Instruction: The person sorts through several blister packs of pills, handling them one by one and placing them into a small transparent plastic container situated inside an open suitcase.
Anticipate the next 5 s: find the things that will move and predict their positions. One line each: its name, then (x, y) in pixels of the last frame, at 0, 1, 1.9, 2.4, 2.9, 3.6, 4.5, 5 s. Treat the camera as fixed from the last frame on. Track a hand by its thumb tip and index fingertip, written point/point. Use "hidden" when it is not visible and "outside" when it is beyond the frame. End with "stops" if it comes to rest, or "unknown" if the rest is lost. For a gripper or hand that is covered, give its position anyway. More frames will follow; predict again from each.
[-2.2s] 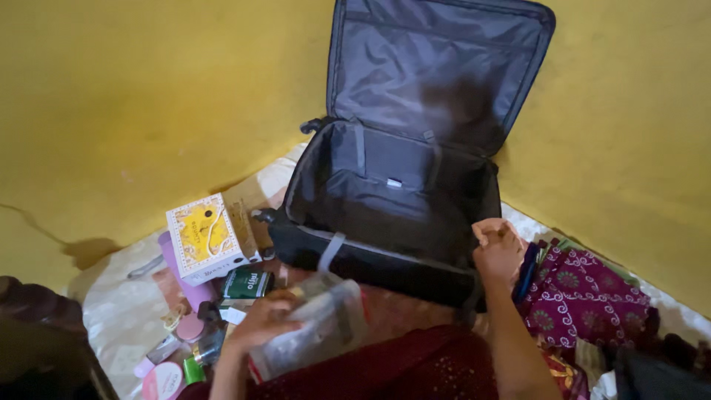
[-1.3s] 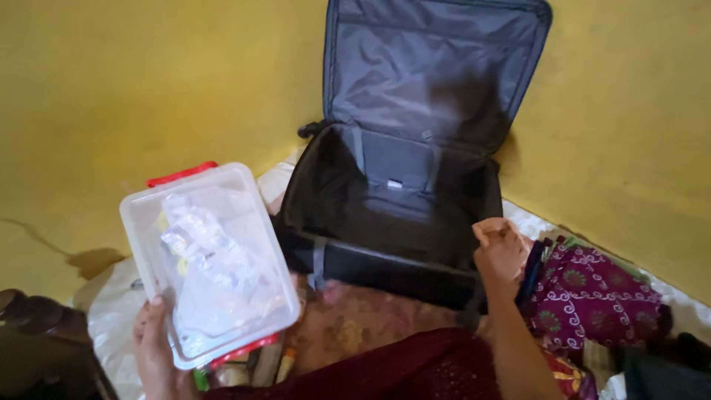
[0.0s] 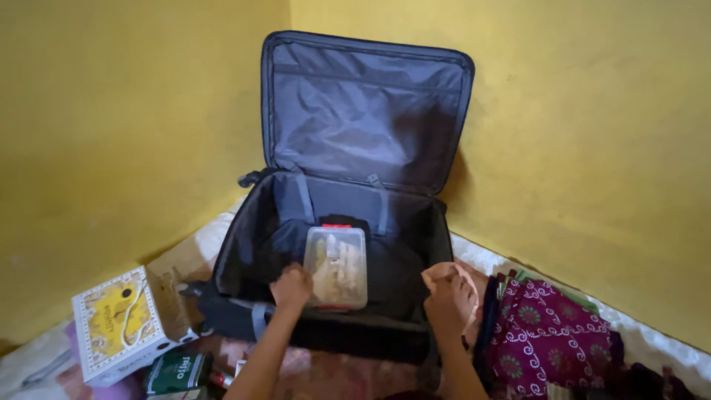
clear plastic container with red latches: (336, 269) (341, 261) (341, 261) (341, 261) (348, 259) (339, 262) (357, 278) (362, 278)
clear plastic lid: (336, 266) (341, 258) (341, 258) (341, 258) (349, 256) (340, 260) (357, 275) (362, 276)
peach cloth: (453, 284) (437, 330) (432, 308) (403, 287) (369, 243) (352, 274) (375, 260) (358, 256)
black wheeled suitcase: (336, 242) (364, 247) (336, 227) (353, 245) stops
left hand: (308, 273)/(300, 274) (328, 353)/(317, 327) (334, 333)/(308, 317) (336, 371)/(330, 365) (336, 348)/(314, 322) (347, 282)/(341, 274) (347, 286)/(340, 279) (342, 285)/(336, 283)
right hand: (435, 283)/(447, 277) (381, 334)/(366, 334) (376, 318)/(364, 306) (386, 310)/(391, 304) (344, 261)/(347, 240) (333, 284)/(336, 265) (352, 264)/(349, 253) (344, 262)/(339, 257)

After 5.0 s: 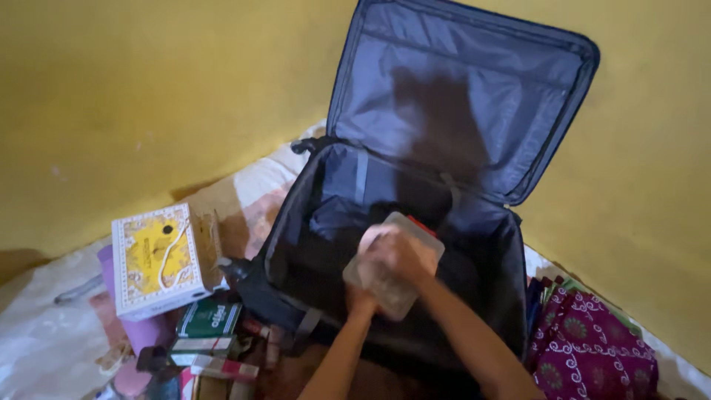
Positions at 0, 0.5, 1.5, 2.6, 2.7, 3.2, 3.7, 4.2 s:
clear plastic container with red latches: (393, 267) (393, 268) (401, 272) (399, 278) (394, 283) (399, 281) (399, 278) (394, 281)
clear plastic lid: (393, 264) (393, 265) (402, 267) (399, 275) (395, 281) (399, 278) (399, 276) (394, 279)
peach cloth: (396, 247) (413, 233) (401, 283) (406, 283) (444, 273) (457, 268) (452, 264) (451, 265)
left hand: (374, 272)/(366, 267) (373, 273)/(367, 267) (366, 280)/(366, 270) (377, 284)/(373, 275) (379, 293)/(371, 279) (379, 291)/(371, 280) (383, 291)/(376, 278) (380, 289)/(378, 281)
right hand: (380, 251)/(375, 244) (386, 242)/(383, 241) (370, 306)/(357, 289) (392, 291)/(392, 275) (418, 274)/(421, 260) (426, 259)/(430, 248) (422, 261)/(419, 252) (412, 271)/(409, 259)

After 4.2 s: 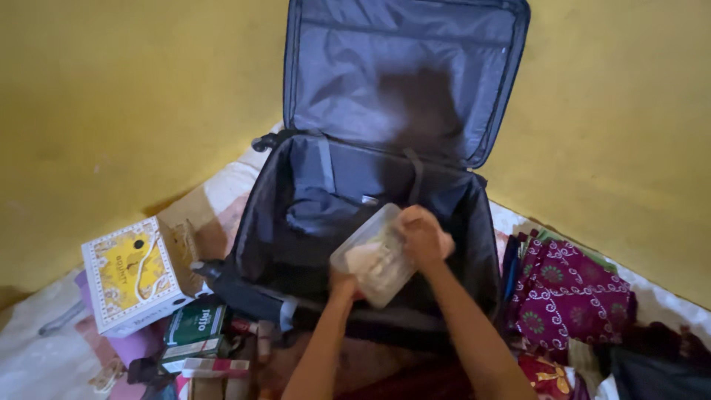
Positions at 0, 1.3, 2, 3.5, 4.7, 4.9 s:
clear plastic container with red latches: (378, 257) (393, 251) (390, 256) (385, 265) (385, 263) (391, 261)
clear plastic lid: (378, 254) (394, 247) (390, 252) (386, 262) (385, 260) (391, 257)
peach cloth: (425, 231) (377, 250) (392, 250) (424, 257) (443, 243) (421, 244)
left hand: (364, 266)/(362, 259) (356, 252)/(346, 244) (359, 256)/(349, 253) (350, 262)/(349, 264) (351, 266)/(351, 265) (348, 264)/(345, 263)
right hand: (389, 244)/(385, 233) (353, 264)/(347, 259) (369, 271)/(362, 267) (375, 278)/(376, 270) (394, 237)/(404, 236) (361, 238)/(370, 233)

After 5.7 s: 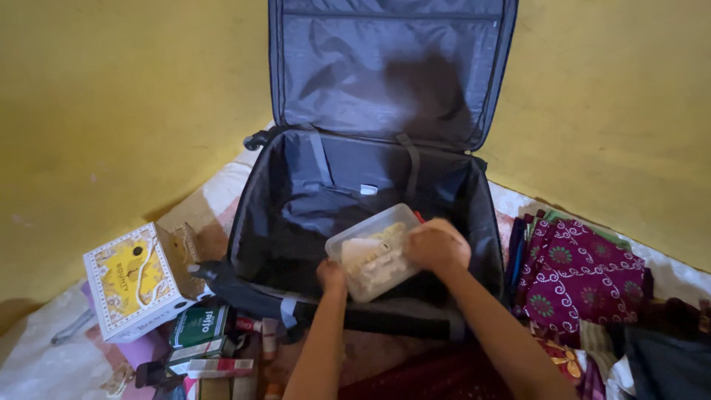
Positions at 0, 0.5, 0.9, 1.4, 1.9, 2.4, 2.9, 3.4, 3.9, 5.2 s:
clear plastic lid: (378, 251) (375, 247) (378, 246) (378, 252) (374, 248) (373, 247) (372, 245) (372, 242) (378, 237) hidden
peach cloth: (448, 238) (442, 264) stops
left hand: (330, 251)/(336, 253) (323, 247)/(325, 254) (330, 251)/(330, 250) (321, 255)/(308, 250) (325, 255)/(321, 249) (325, 258)/(320, 247) (332, 256)/(324, 242) (333, 253)/(321, 240) (332, 251)/(322, 241) (359, 290)/(350, 270)
right hand: (409, 245)/(413, 245) (428, 219)/(440, 226) (421, 216)/(428, 224) (422, 219)/(427, 220) (409, 229)/(419, 220) (410, 228)/(417, 220) (410, 227)/(418, 217) (412, 226)/(419, 217) (418, 220)/(426, 211) (418, 203)/(419, 196)

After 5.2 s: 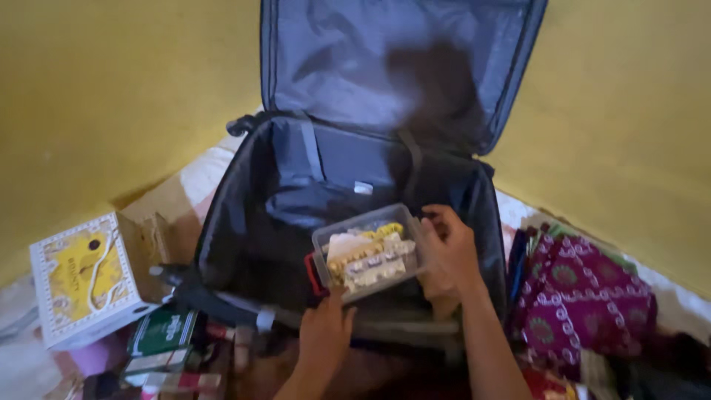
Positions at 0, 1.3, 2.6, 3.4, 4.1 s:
silver and red foil pill strip: (375, 262) (366, 254) (361, 230) (357, 228) (362, 233)
left hand: (354, 315)/(344, 291) (354, 262)/(351, 251) (327, 243)/(304, 220) (334, 256)/(333, 250) (337, 252)/(318, 225)
right hand: (424, 221)/(425, 212) (382, 253)/(381, 239) (397, 229)/(398, 224) (382, 236)/(395, 207) (387, 233)/(400, 218)

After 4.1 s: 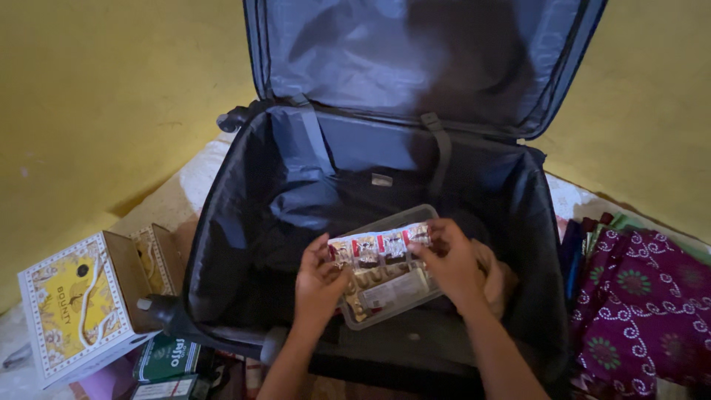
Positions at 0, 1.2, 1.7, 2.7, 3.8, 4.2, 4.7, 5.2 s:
silver and red foil pill strip: (379, 247) (380, 250) (379, 249) (359, 231) (350, 230) (352, 235) (348, 255) (367, 252)
white pill blister pack: (394, 292) (394, 292) (394, 292) (388, 291) (405, 215) (400, 210) (399, 246) (402, 213)
left hand: (351, 269)/(329, 236) (351, 274)/(335, 237) (350, 274)/(334, 238) (335, 259)/(328, 254) (326, 256)/(321, 250) (329, 256)/(326, 247) (341, 263)/(341, 250) (344, 264)/(345, 250)
right hand: (410, 246)/(425, 227) (411, 248)/(425, 229) (410, 247)/(424, 227) (408, 292)/(399, 274) (424, 243)/(422, 238) (424, 241)/(426, 234) (427, 250)/(431, 258) (429, 234)/(427, 223)

